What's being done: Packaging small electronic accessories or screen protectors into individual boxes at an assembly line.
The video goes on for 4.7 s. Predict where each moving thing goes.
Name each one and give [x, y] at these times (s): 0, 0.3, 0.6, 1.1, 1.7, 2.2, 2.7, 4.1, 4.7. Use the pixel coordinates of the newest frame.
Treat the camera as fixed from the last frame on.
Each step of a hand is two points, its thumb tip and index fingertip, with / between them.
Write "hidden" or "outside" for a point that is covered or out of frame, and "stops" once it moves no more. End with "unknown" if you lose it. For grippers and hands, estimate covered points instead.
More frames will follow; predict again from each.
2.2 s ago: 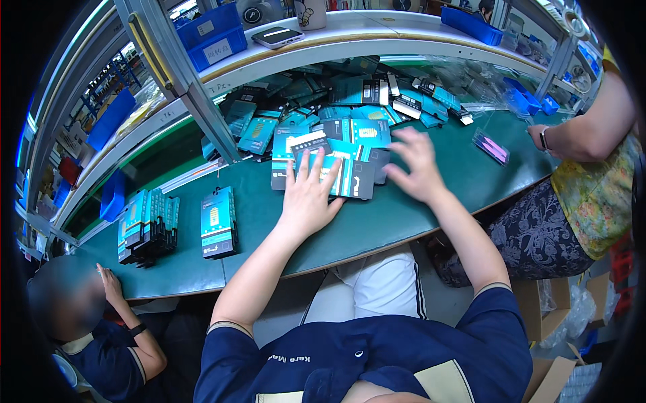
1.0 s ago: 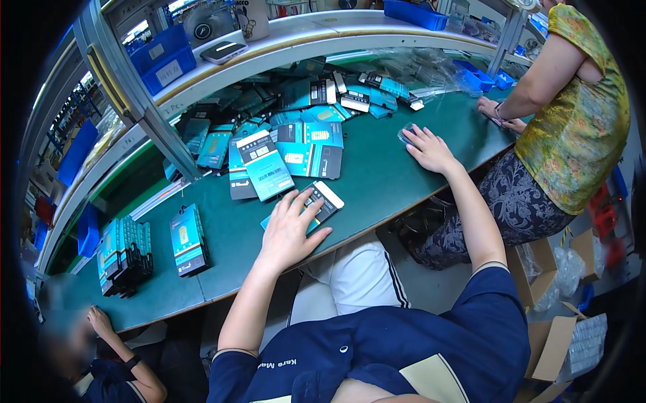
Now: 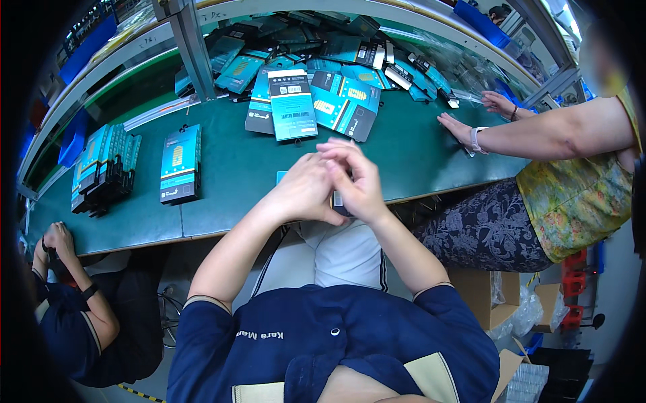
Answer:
teal and black retail box: [321, 191] [313, 163] [307, 165] [289, 178] [177, 168] [177, 168] [177, 168] [177, 168] hidden
teal and black retail box: [293, 104] [293, 104] [293, 104] [293, 104] [251, 162] [291, 189] [290, 187] [308, 171] [178, 162]
clear blister tray with pink parts: hidden [457, 143] [457, 143] [457, 143] [457, 143] [453, 136] [414, 152] hidden hidden
left hand: [342, 217]/[345, 173] [337, 174]/[292, 149] [301, 144]/[283, 134] [262, 147]/[253, 129] [282, 177]/[269, 143] [301, 212]/[299, 171] [302, 212]/[307, 170] [301, 151]/[289, 143] [169, 168]/[155, 152]
right hand: [329, 167]/[326, 160] [343, 149]/[322, 134] [327, 150]/[328, 140] [284, 200]/[302, 198] [353, 129]/[356, 128] [451, 135]/[457, 128] [412, 163]/[420, 139] [330, 153]/[346, 141] [346, 140]/[358, 105]

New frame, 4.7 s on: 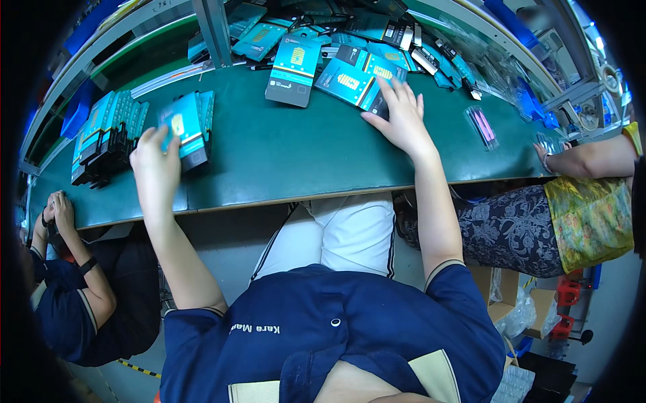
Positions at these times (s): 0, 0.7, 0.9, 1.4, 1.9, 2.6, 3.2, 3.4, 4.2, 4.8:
teal and black retail box: [355, 87] [312, 159] [318, 149] [319, 158] [333, 169] [326, 130] [196, 119] [131, 134] stops
clear blister tray with pink parts: [482, 127] [467, 122] [459, 125] [421, 131] hidden hidden hidden hidden hidden hidden
left hand: [174, 139]/[160, 122] [305, 154]/[298, 132] [327, 162]/[326, 128] [332, 180]/[333, 134] [342, 194]/[349, 139] [316, 108]/[298, 103] [195, 125]/[172, 100] [192, 134]/[188, 114] [209, 94]/[207, 88] [296, 91]/[283, 44]
right hand: [365, 116]/[380, 82] [465, 133]/[470, 120] [456, 132]/[460, 117] [417, 140]/[418, 119] [352, 129]/[354, 128] [347, 115]/[355, 102] [292, 177]/[300, 165] [292, 168]/[299, 161] [285, 158]/[290, 153] [327, 55]/[338, 45]

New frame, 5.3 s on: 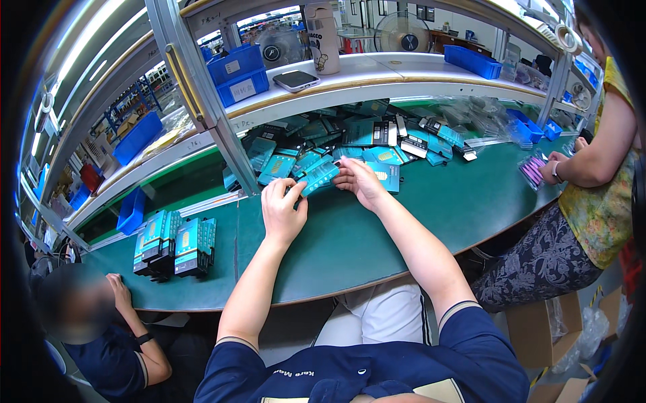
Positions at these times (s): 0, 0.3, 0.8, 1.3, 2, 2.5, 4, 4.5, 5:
teal and black retail box: [313, 179] [305, 176] [302, 176] [297, 177] [287, 173] [290, 173] [292, 172] stops
left hand: [302, 197]/[303, 185] [287, 192]/[294, 178] [281, 192]/[288, 177] [280, 192]/[286, 176] [274, 190]/[280, 176] [281, 189]/[288, 177] [278, 189]/[286, 175] stops
right hand: [343, 160]/[337, 164] [336, 171]/[336, 167] [336, 174]/[333, 171] [330, 185]/[332, 173] [325, 179]/[322, 189] [323, 190]/[326, 195] [330, 179]/[329, 185] [330, 177]/[331, 181] [338, 169]/[336, 171]

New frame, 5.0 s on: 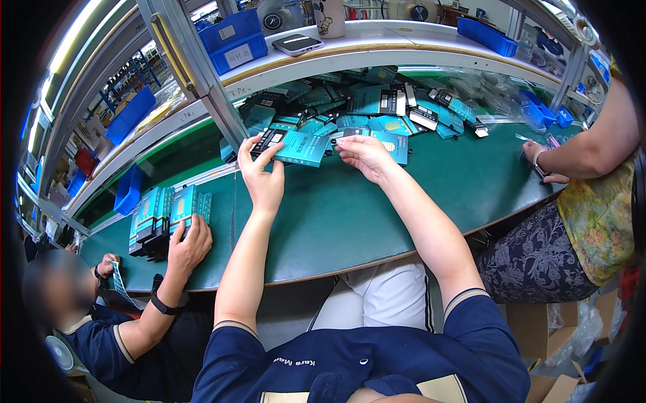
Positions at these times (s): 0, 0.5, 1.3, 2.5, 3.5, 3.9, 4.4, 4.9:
teal and black retail box: [293, 147] [300, 152] [331, 211] [341, 229] [326, 219] [271, 216] [258, 224] [258, 224]
teal and black retail box: [380, 145] [380, 145] [380, 145] [380, 145] [380, 145] [374, 146] [364, 215] [346, 238]
clear blister tray with pink parts: hidden hidden [506, 169] [376, 234] hidden hidden hidden hidden
clear blister tray with pink parts: hidden hidden hidden hidden hidden [486, 177] [486, 177] [487, 160]
left hand: [275, 161]/[280, 145] [284, 163]/[288, 147] [313, 202]/[330, 194] [361, 251]/[364, 208] [320, 194]/[311, 190] [269, 218]/[254, 195] [367, 263]/[365, 225] [338, 242]/[332, 217]
right hand: [339, 141]/[336, 142] [346, 135]/[342, 137] [346, 124]/[350, 125] [389, 244]/[387, 206] [342, 205]/[356, 190] [351, 191]/[360, 175] [445, 155]/[447, 160] [488, 162]/[494, 150]

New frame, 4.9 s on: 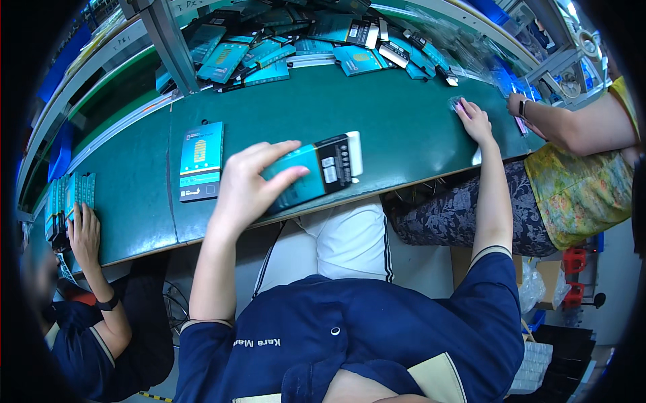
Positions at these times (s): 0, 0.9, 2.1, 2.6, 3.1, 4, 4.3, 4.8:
teal and black retail box: [308, 173] [320, 154] [203, 162] [190, 162] stops
teal and black retail box: [361, 60] [361, 60] [363, 59] [312, 111] [313, 127] [315, 130] [312, 129] [336, 136]
clear blister tray with pink parts: hidden hidden hidden [485, 124] [485, 124] [474, 116] [473, 115] [463, 119]
left hand: [300, 178]/[293, 147] [332, 189]/[314, 123] [213, 158]/[185, 132] [317, 153]/[295, 107] [296, 121]/[291, 113] [309, 155]/[302, 120] [309, 157]/[300, 123] [351, 162]/[345, 125]
right hand: [456, 109]/[462, 100] [355, 156]/[346, 112] [341, 89]/[357, 67] [353, 84]/[356, 80] [396, 119]/[397, 118] [460, 124]/[463, 111] [452, 122]/[452, 110] [427, 120]/[424, 105]

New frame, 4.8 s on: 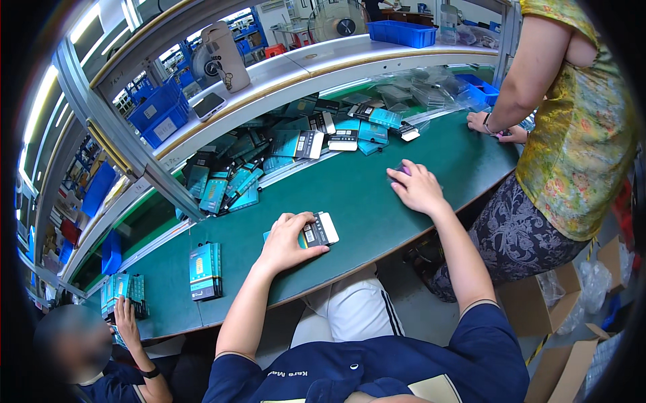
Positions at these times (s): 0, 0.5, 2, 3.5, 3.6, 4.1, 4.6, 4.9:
teal and black retail box: [303, 235] [292, 238] [285, 240] [199, 262] [199, 268] stops
teal and black retail box: [344, 135] [344, 135] [344, 135] [349, 137] [332, 159] [293, 233] stops
clear blister tray with pink parts: [404, 173] [351, 203] hidden hidden hidden hidden hidden hidden
clear blister tray with pink parts: hidden hidden [441, 156] [441, 156] [441, 156] [435, 148] [423, 149] [419, 150]
left hand: [324, 251]/[312, 222] [315, 250]/[302, 220] [272, 217]/[262, 216] [219, 270]/[184, 250] [242, 257]/[210, 226] [302, 249]/[295, 222] stops
right hand: [394, 185]/[390, 171] [348, 210]/[351, 182] [297, 217]/[288, 211] [346, 151]/[341, 137] [331, 178]/[321, 165] [431, 142]/[439, 134] [420, 156]/[426, 140] [416, 157]/[413, 145]

